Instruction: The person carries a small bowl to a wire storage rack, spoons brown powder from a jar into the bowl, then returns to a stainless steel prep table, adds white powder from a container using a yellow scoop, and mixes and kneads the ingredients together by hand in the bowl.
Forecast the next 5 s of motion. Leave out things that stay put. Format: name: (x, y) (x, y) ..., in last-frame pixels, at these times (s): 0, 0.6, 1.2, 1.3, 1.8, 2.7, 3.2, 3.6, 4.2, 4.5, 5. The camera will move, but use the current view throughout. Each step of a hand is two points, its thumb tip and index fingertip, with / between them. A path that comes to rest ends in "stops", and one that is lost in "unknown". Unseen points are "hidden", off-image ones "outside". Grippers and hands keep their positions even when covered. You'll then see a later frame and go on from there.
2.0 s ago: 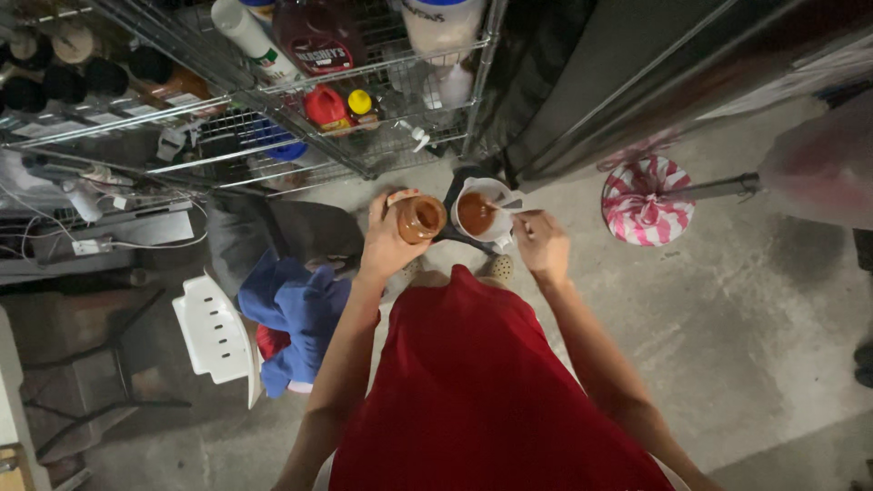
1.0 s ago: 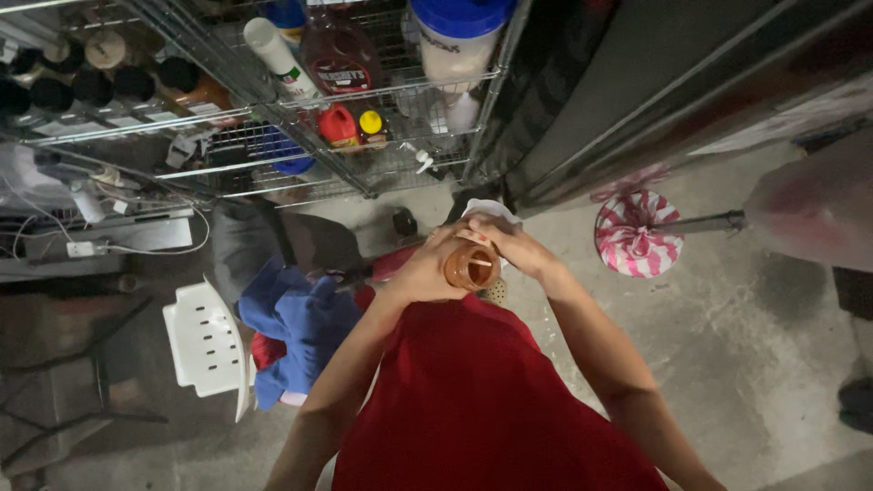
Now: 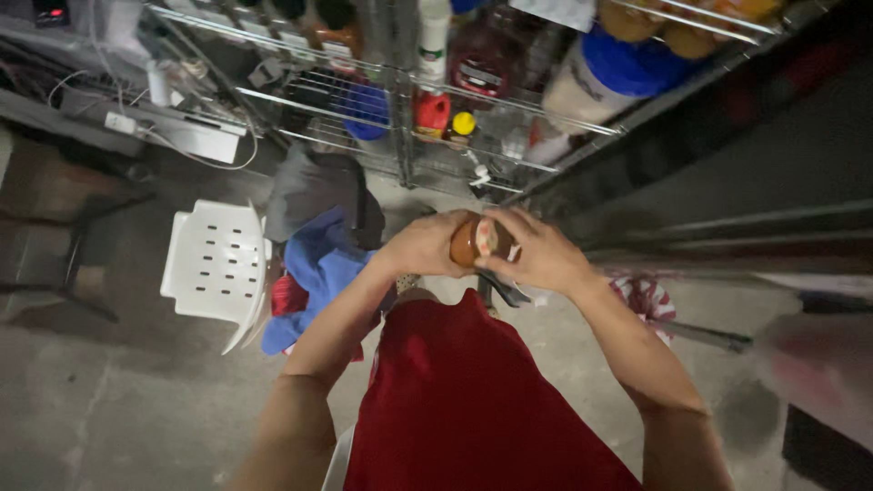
glass jar of reddish-brown powder: (467, 243) (336, 112) hidden hidden hidden hidden hidden hidden hidden hidden hidden
tan jar lid: (490, 239) (371, 100) hidden hidden hidden hidden hidden hidden hidden hidden hidden
glass jar of yellow-brown powder: hidden hidden hidden hidden hidden (385, 201) (507, 293) (542, 297) stops
tan jar lid: hidden hidden hidden hidden hidden (396, 193) (540, 253) (546, 262) stops
small white plastic spoon: hidden hidden hidden hidden hidden hidden (514, 284) (562, 289) (588, 297) (571, 297) (570, 300)
left hand: (474, 272)/(478, 220) (349, 177)/(290, 129) (316, 249)/(288, 223) (316, 247)/(289, 222) (303, 248)/(277, 230) (405, 224)/(378, 170) (515, 314)/(517, 272) (541, 324)/(558, 274) (546, 317)/(565, 271) (543, 313)/(562, 270) (541, 312)/(551, 266)
right hand: (484, 264)/(491, 211) (356, 106)/(373, 87) outside outside outside (397, 220)/(395, 165) (532, 276)/(535, 230) (583, 291)/(598, 274) (604, 325)/(609, 309) (588, 327)/(589, 308) (580, 322)/(582, 309)

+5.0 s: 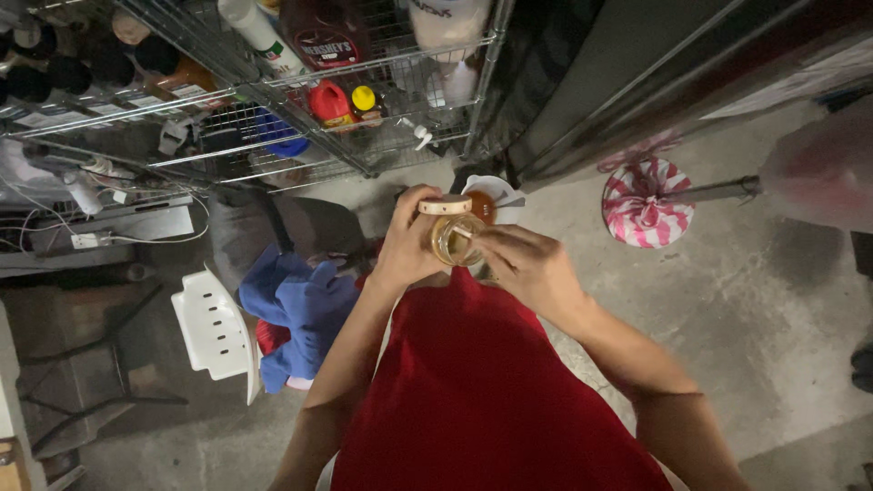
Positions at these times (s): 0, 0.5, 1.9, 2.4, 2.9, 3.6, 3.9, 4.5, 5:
glass jar of yellow-brown powder: (457, 239) (451, 230) (465, 231) (459, 227) (463, 226) (463, 224) (463, 224) (439, 222) (436, 226)
tan jar lid: (445, 206) (439, 200) (456, 202) (449, 197) (454, 196) (453, 196) (453, 195) (428, 197) (424, 203)
small white plastic spoon: (464, 233) (489, 228) (485, 228) (496, 224) (502, 220) (502, 219) (502, 218) (525, 205) (519, 200)
left hand: (466, 251)/(450, 206) (463, 248)/(452, 206) (467, 251)/(460, 202) (463, 245)/(451, 198) (464, 244)/(461, 196) (464, 243)/(460, 197) (465, 242)/(461, 196) (448, 241)/(432, 199) (445, 244)/(435, 206)
right hand: (482, 250)/(478, 237) (524, 237)/(525, 227) (503, 241)/(502, 227) (525, 223)/(525, 220) (533, 221)/(533, 216) (535, 221)/(535, 216) (536, 220)/(536, 215) (556, 211)/(556, 208) (530, 218)/(529, 211)

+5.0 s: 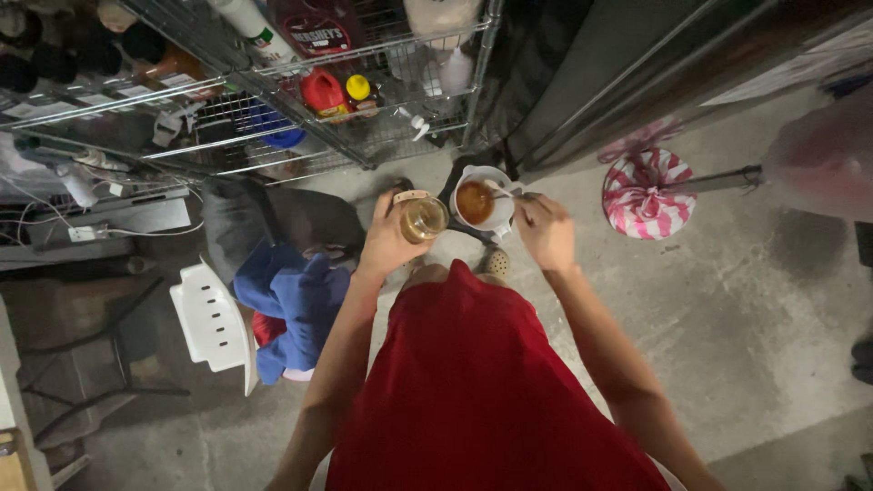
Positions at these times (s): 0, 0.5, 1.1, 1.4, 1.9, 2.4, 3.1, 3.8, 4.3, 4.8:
glass jar of yellow-brown powder: (423, 218) (451, 215) (460, 241) (425, 235) (365, 204) (236, 171) outside hidden hidden hidden
tan jar lid: (411, 195) (449, 187) (462, 207) (435, 231) (377, 193) (250, 148) hidden hidden hidden hidden
small white plastic spoon: (506, 191) (468, 212) (463, 241) hidden hidden hidden hidden hidden hidden hidden
white plastic measuring bowl with handle: (483, 199) (483, 199) (483, 199) (483, 199) (483, 199) (483, 199) (483, 199) (483, 199) (475, 190) (361, 365)
metal spoon: (510, 194) (510, 194) (510, 194) (510, 194) (510, 194) (510, 194) (510, 194) (510, 194) (490, 192) (353, 361)
left hand: (432, 237)/(422, 198) (463, 239)/(460, 198) (463, 267)/(467, 214) (439, 264)/(441, 223) (389, 230)/(365, 180) (253, 183)/(190, 155) (259, 307)/(233, 306) (316, 330)/(304, 319) (413, 361)/(397, 346) (382, 454)/(370, 444)
right hand: (518, 210)/(517, 203) (472, 219)/(475, 208) (464, 208)/(457, 188) (450, 256)/(426, 203) (374, 204)/(370, 163) (240, 145)/(244, 126) outside (498, 129)/(507, 113) (472, 211)/(467, 213) (373, 381)/(393, 383)

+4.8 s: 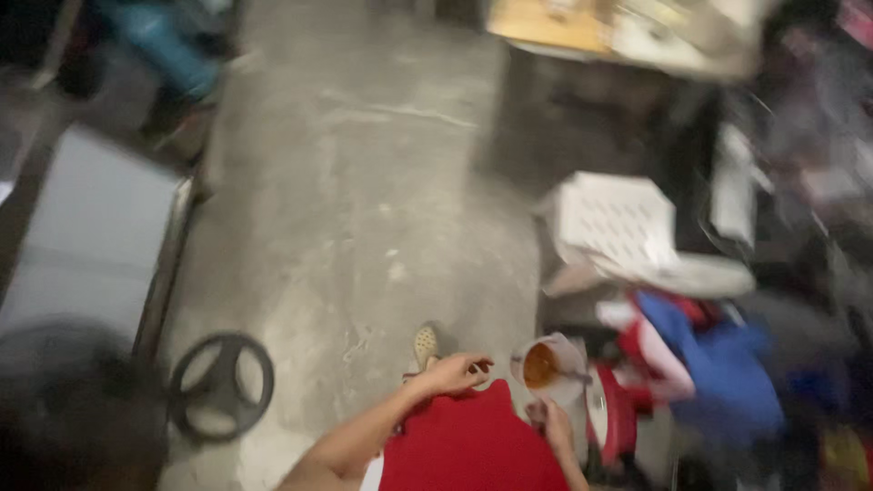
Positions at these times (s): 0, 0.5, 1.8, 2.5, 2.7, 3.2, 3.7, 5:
white plastic measuring bowl with handle: (550, 368) (390, 194) outside outside outside outside outside outside
metal spoon: (572, 375) (381, 176) outside outside outside outside outside outside
left hand: (485, 374)/(492, 360) (381, 223)/(390, 233) outside outside outside outside outside outside
right hand: (543, 385)/(525, 397) (398, 219)/(396, 227) outside outside outside outside outside outside

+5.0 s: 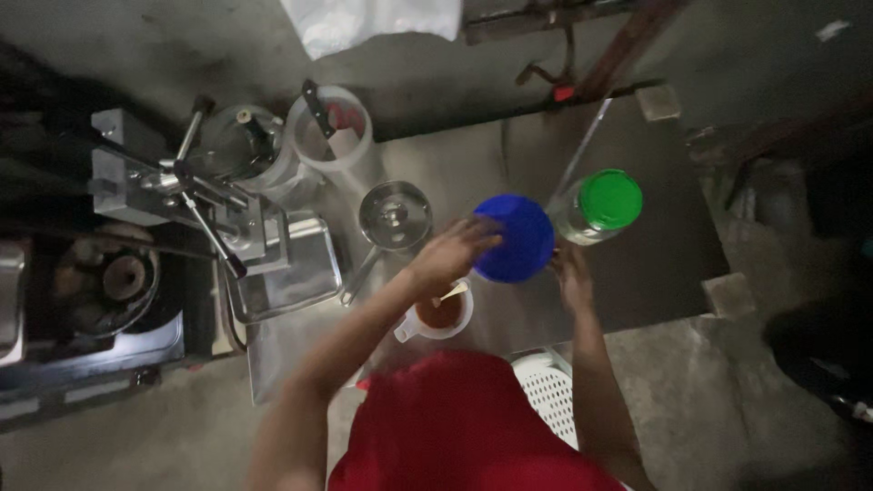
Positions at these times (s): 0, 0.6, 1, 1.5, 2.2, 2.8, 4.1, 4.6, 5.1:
metal spoon: (452, 293) (452, 293) (452, 293) (452, 293) (452, 293) (452, 293) (428, 306) (428, 308) hidden
plastic container of white powder: (505, 251) (504, 274) (498, 271) (494, 252) stops
round blue lid: (510, 239) (510, 251) (505, 246) (440, 174) (321, 113) (324, 122) (330, 126) stops
yellow plastic scoop: hidden hidden hidden (491, 255) (493, 251) (499, 236) (501, 230) (493, 240) (502, 238)
left hand: (475, 257)/(497, 240) (514, 269)/(517, 251) (513, 248)/(518, 224) (435, 164)/(428, 162) (312, 96)/(320, 94) (343, 159)/(339, 147) (434, 305)/(429, 293) (431, 300)/(427, 295) (432, 296)/(428, 291)
right hand: (566, 236)/(552, 226) (494, 285)/(497, 260) (483, 282)/(491, 252) (478, 283)/(499, 246) (512, 272)/(512, 260) (521, 246)/(520, 236) (527, 249)/(519, 240) (526, 260)/(517, 253) (542, 267)/(523, 255)

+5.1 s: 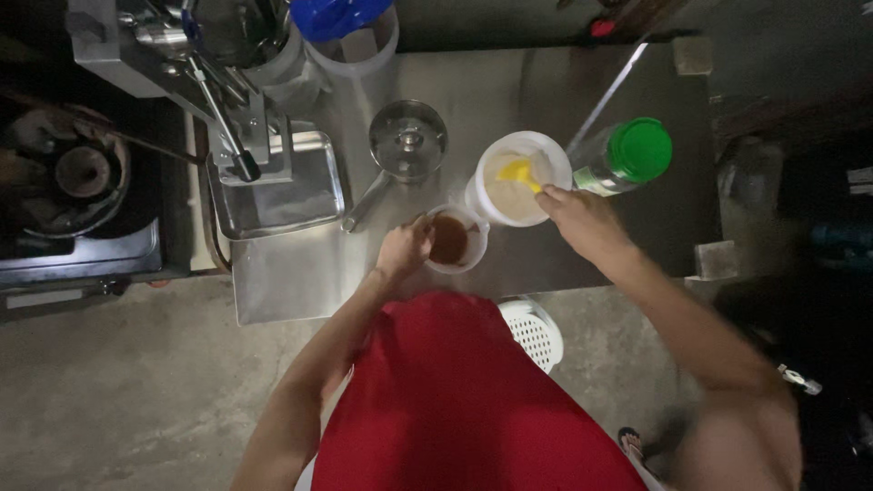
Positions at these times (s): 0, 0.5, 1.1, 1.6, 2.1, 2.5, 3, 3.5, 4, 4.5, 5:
yellow plastic scoop: (521, 175) (533, 189) (547, 165) (529, 167) (531, 187) (517, 175) (506, 194) (523, 191) (543, 189) (558, 186) (519, 226)
right hand: (558, 210)/(540, 195) (544, 176)/(552, 168) (562, 154)/(568, 147) (542, 150)/(540, 144) (542, 186)/(541, 179) (535, 188)/(527, 168) (522, 181)/(518, 181) (561, 173)/(555, 175) (598, 174)/(590, 176) (623, 174)/(616, 173) (587, 214)/(579, 213)

